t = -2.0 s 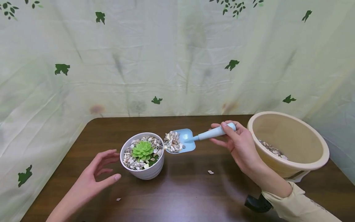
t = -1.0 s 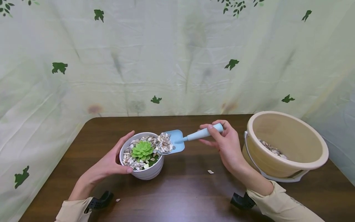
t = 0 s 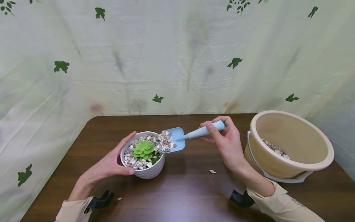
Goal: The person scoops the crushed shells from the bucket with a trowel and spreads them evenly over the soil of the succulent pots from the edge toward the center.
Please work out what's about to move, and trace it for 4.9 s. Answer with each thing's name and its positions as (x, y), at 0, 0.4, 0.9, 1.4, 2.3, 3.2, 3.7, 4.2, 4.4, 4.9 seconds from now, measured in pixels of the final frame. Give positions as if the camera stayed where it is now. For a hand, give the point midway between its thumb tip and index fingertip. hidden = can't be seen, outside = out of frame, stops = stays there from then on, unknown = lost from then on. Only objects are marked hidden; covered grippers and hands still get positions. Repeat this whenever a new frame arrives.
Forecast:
left hand: (130, 150) (131, 150) (131, 150) (133, 151) (134, 151) (135, 153) (134, 152) (135, 153) (135, 152) (138, 152)

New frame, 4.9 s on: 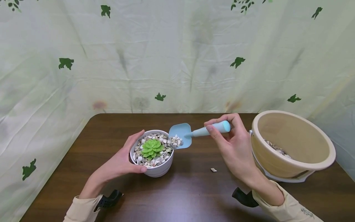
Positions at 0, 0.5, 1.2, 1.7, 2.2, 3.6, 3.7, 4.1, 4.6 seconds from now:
right hand: (207, 126) (206, 128) (206, 129) (204, 130) (203, 132) (204, 133) (204, 134) (205, 136) (204, 139)

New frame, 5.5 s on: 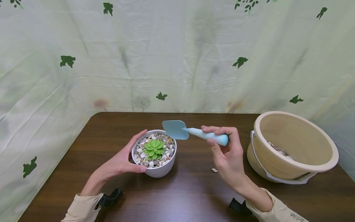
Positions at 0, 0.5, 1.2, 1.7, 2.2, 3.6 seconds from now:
light blue trowel: (191, 131) (202, 127) (250, 113) (282, 114) (313, 115) hidden
right hand: (207, 137) (221, 124) (281, 106) unknown

